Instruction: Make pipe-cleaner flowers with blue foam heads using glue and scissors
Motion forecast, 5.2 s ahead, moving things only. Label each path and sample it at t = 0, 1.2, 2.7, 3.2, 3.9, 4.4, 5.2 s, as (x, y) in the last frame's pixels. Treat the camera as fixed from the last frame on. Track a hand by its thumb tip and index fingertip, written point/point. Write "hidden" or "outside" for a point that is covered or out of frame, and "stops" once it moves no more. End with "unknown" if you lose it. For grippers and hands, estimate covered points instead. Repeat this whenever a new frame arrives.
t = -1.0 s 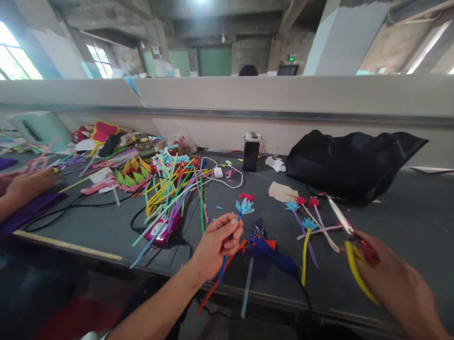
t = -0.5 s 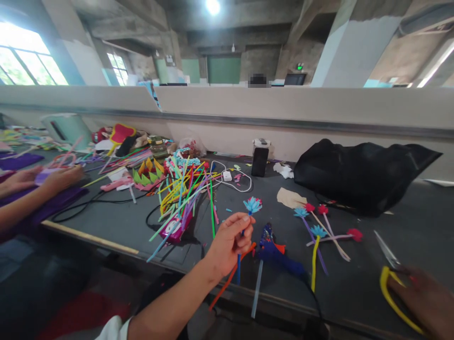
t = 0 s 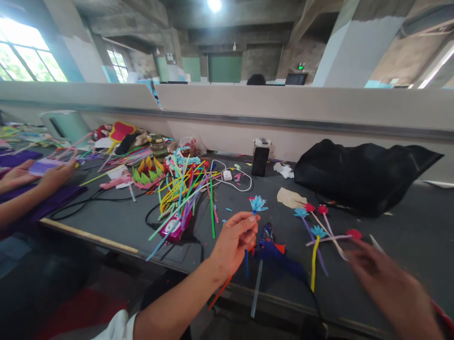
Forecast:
blue hot glue gun: (270, 251) (305, 236) (293, 236) (294, 237) (292, 235) (291, 236) (282, 250)
light blue flower on dark blue pipe-cleaner stem: (253, 221) (249, 215) (254, 218) (253, 218) (253, 220) (250, 221) (237, 219)
left hand: (255, 220)/(258, 220) (252, 212)/(250, 214) (257, 217)/(257, 222) (257, 218)/(256, 223) (255, 217)/(257, 223) (253, 216)/(255, 222) (241, 214)/(238, 220)

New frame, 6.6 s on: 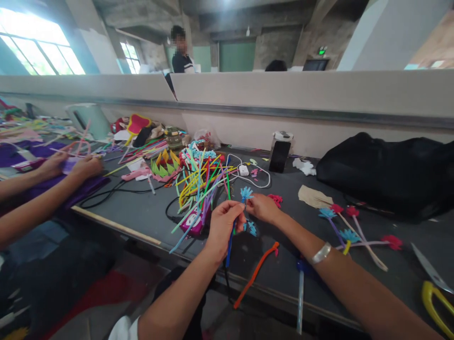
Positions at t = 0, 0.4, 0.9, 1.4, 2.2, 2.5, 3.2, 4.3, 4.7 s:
light blue flower on dark blue pipe-cleaner stem: (240, 212) (253, 214) (284, 221) (291, 230) (292, 232) stops
small light blue petal piece: hidden (293, 240) (309, 223) (303, 226) stops
left hand: (244, 205)/(242, 211) (259, 208)/(257, 214) (289, 219)/(284, 225) (297, 228)/(291, 232) (299, 233)/(294, 237) (298, 234)/(294, 238) (298, 233)/(293, 239) (292, 233)/(292, 237) (293, 234)/(293, 238)
right hand: (245, 201)/(247, 205) (301, 249)/(294, 245) (319, 225)/(319, 216) (313, 228)/(318, 224) (314, 228)/(317, 220) (313, 228)/(316, 221) (312, 227)/(314, 218) (310, 228)/(306, 226) (309, 228)/(305, 227)

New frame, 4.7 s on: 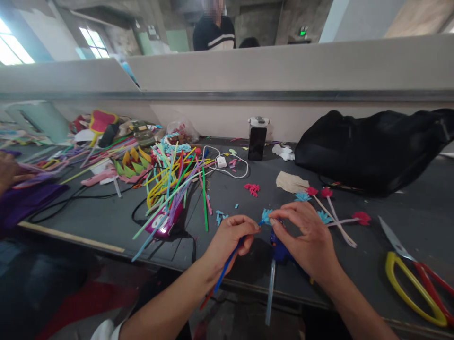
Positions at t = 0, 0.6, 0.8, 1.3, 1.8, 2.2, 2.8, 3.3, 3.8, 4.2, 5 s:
light blue flower on dark blue pipe-cleaner stem: (256, 229) (255, 227) (254, 227) (254, 221) (219, 202) (221, 204) (251, 216) (222, 199) (218, 202) (233, 205) (240, 208)
small light blue petal piece: (236, 205) (236, 205) (236, 205) (236, 205) (236, 205) (245, 209) (264, 219) (241, 239) stops
small light blue petal piece: hidden hidden hidden hidden hidden hidden hidden hidden (232, 217) (244, 219) (250, 216)
left hand: (259, 228)/(259, 232) (257, 226)/(257, 230) (255, 224)/(255, 229) (255, 219)/(255, 223) (222, 199)/(224, 202) (222, 203)/(221, 209) (250, 218)/(254, 223) (222, 201)/(223, 204) (219, 203)/(220, 207) (235, 207)/(236, 213) (243, 206)/(240, 212)
right hand: (275, 219)/(271, 219) (276, 218)/(272, 215) (282, 217)/(278, 213) (286, 220)/(286, 217) (249, 213)/(243, 210) (241, 209)/(239, 211) (272, 225)/(269, 220) (248, 219)/(243, 220) (240, 220)/(237, 223) (250, 225)/(247, 223) (240, 226)/(240, 220)

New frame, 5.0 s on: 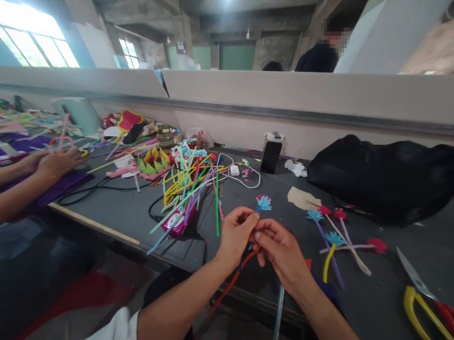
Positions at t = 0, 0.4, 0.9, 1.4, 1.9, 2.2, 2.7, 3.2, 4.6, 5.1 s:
light blue flower on dark blue pipe-cleaner stem: (257, 215) (259, 215) (265, 221) (268, 224) (269, 224) (269, 224) (269, 225) (269, 225) (256, 224) (220, 204)
small light blue petal piece: (265, 225) (271, 223) (273, 222) (272, 222) (274, 221) (275, 221) (275, 221) (275, 221) hidden hidden
left hand: (260, 214)/(256, 219) (261, 216)/(258, 222) (266, 223)/(264, 229) (268, 227)/(267, 233) (268, 229)/(268, 235) (268, 229)/(268, 235) (267, 230)/(269, 236) (267, 230)/(269, 236) (258, 219)/(262, 227) (224, 199)/(229, 204)
right hand: (257, 233)/(256, 228) (280, 226)/(282, 218) (280, 224)/(279, 221) (279, 222)/(279, 220) (281, 222)/(282, 221) (283, 221)/(284, 221) (282, 221)/(283, 221) (281, 221)/(282, 221) (291, 220)/(288, 215) (256, 222)/(251, 220)

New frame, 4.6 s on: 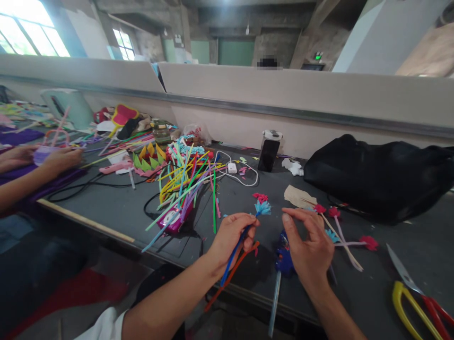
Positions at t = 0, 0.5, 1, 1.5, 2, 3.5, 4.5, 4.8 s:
light blue flower on dark blue pipe-cleaner stem: (253, 222) (217, 202) (218, 204) (236, 213) (263, 221) (266, 224) stops
small light blue petal piece: hidden hidden (250, 217) (262, 219) (280, 220) (276, 220) stops
left hand: (255, 217)/(259, 225) (221, 197)/(226, 201) (220, 199)/(225, 204) (239, 209)/(241, 217) (264, 219)/(266, 227) (268, 222)/(267, 229) (267, 226)/(268, 234) (267, 228)/(269, 234)
right hand: (287, 218)/(284, 213) (252, 219)/(248, 218) (260, 214)/(258, 217) (263, 223)/(262, 225) (289, 223)/(283, 215) (285, 222)/(290, 218) stops

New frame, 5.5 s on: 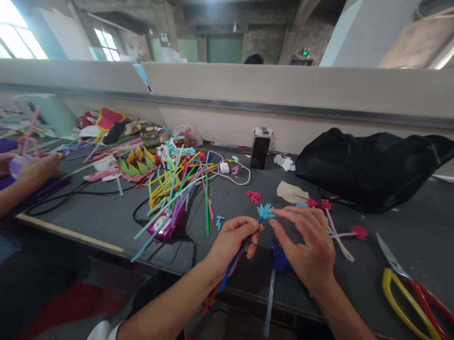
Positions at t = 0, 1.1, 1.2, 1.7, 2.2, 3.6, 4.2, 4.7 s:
right hand: (275, 221)/(274, 215) (272, 221)/(265, 219) (271, 221)/(267, 219) (270, 223)/(267, 218) (272, 222)/(271, 216) (274, 221)/(273, 223) (275, 221)/(274, 221) (285, 219)/(285, 218)

